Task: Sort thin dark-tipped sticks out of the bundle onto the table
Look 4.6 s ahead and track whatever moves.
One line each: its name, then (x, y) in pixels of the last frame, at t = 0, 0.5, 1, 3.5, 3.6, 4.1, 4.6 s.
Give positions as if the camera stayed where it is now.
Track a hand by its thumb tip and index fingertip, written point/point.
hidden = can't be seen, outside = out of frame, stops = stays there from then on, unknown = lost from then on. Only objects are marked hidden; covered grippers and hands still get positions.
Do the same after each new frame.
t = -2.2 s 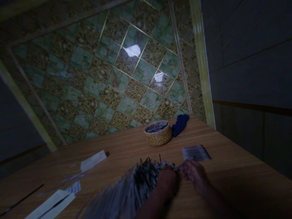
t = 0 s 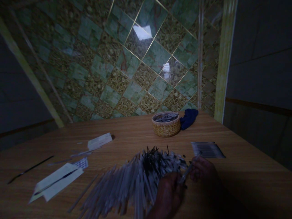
translucent dark-tipped stick (pen): (188, 171) (189, 171) (185, 179) hidden hidden hidden (216, 168)
left hand: (177, 187)/(181, 190) (181, 190)/(183, 191) (189, 195)/(192, 198) (183, 189)/(183, 177) (182, 186)/(182, 176) (160, 167)/(161, 162) (150, 163)/(152, 161)
right hand: (191, 161)/(193, 165) (189, 163)/(191, 166) (186, 182)/(189, 184) (195, 181)/(190, 180) (200, 178)/(195, 178) (217, 162)/(210, 162) (188, 177)/(188, 181)

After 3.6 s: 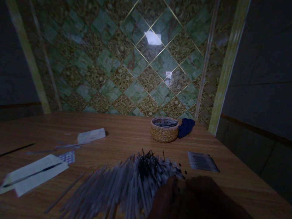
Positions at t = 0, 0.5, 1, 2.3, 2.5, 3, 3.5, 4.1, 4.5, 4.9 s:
thin dark ink refill: hidden hidden hidden (161, 171) (162, 172) (156, 168) (155, 168) (156, 169) (155, 167) (154, 166)
left hand: (179, 196)/(180, 184) (158, 172)/(160, 167) (148, 167)/(150, 165) (159, 174)/(163, 172) (162, 174)/(166, 174) (158, 169)/(158, 171) (157, 168)/(155, 170) (158, 167)/(156, 170) (159, 167)/(156, 170) (157, 166)/(154, 168)
right hand: (196, 189)/(190, 189) (212, 175)/(206, 175) (184, 187)/(184, 191) (171, 164)/(172, 171) (175, 164)/(175, 168) (173, 184)/(175, 186) (174, 185)/(174, 188) (171, 194)/(172, 194) (171, 199)/(171, 198) (174, 200)/(174, 201)

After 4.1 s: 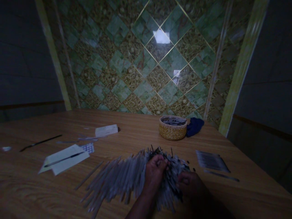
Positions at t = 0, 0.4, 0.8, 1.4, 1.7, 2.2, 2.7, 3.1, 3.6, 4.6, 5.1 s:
translucent dark-tipped stick (pen): hidden hidden hidden hidden hidden hidden hidden (159, 187) (164, 188) (165, 173) (169, 168)
thin dark ink refill: (165, 161) (165, 159) (163, 158) (156, 156) (152, 155) (142, 154) (139, 152) (138, 151) (138, 151) (156, 159) hidden
left hand: (168, 159)/(165, 162) (168, 159)/(165, 162) (167, 158)/(163, 160) (160, 155)/(157, 158) (155, 153)/(153, 157) (145, 151)/(144, 154) (141, 151)/(142, 154) (141, 151)/(141, 154) (140, 150)/(140, 153) (162, 160)/(160, 156) (171, 165)/(170, 166)
right hand: (179, 185)/(180, 186) (179, 189)/(179, 189) (182, 191)/(182, 192) (178, 205)/(176, 201) (176, 208)/(175, 204) (170, 212)/(170, 206) (148, 197)/(151, 199) (164, 192)/(164, 199) (169, 194)/(171, 199) (169, 182)/(170, 190) (172, 188)/(173, 193)

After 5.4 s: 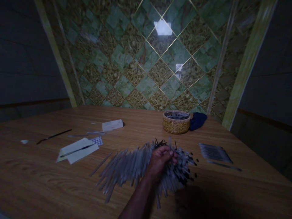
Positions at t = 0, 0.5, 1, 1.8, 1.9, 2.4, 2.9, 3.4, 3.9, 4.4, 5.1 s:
translucent dark-tipped stick (pen): (171, 153) (183, 164) (194, 161) (195, 162) (194, 162) (196, 166) (197, 169) (174, 153) (172, 153) (180, 158) (190, 171)
left hand: (174, 151)/(173, 154) (179, 158)/(180, 160) (184, 164)/(185, 169) (186, 169)/(187, 174) (186, 169)/(187, 174) (189, 173)/(187, 179) (190, 176)/(189, 182) (176, 154)/(177, 154) (175, 152)/(173, 150) (183, 159)/(181, 157) (196, 176)/(193, 174)

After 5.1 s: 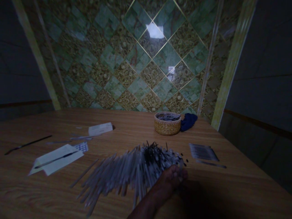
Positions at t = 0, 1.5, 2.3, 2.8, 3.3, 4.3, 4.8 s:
translucent dark-tipped stick (pen): (179, 174) hidden (184, 169) (169, 167) (174, 166) (183, 171) (182, 174)
left hand: (184, 179)/(182, 177) (188, 195)/(191, 198) (183, 174)/(181, 179) (171, 161)/(170, 163) (174, 162)/(173, 169) (181, 176)/(179, 185) (180, 178)/(177, 186)

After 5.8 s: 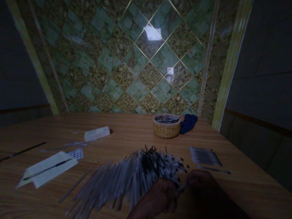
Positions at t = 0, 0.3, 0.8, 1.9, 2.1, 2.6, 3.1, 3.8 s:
translucent dark-tipped stick (pen): (182, 189) (182, 188) (182, 189) (182, 186) (182, 187) (182, 184) (183, 182) hidden
left hand: (179, 195)/(176, 204) (179, 195)/(177, 203) (178, 195)/(180, 203) (177, 194)/(180, 199) (179, 193)/(181, 200) (171, 193)/(176, 195) (172, 191)/(177, 188) (171, 195)/(175, 193)
right hand: (190, 183)/(191, 186) (190, 180)/(191, 185) (190, 180)/(189, 180) (189, 181)/(191, 185) (189, 177)/(192, 185) (189, 177)/(192, 187) (195, 191)/(192, 181) (182, 186)/(180, 185)

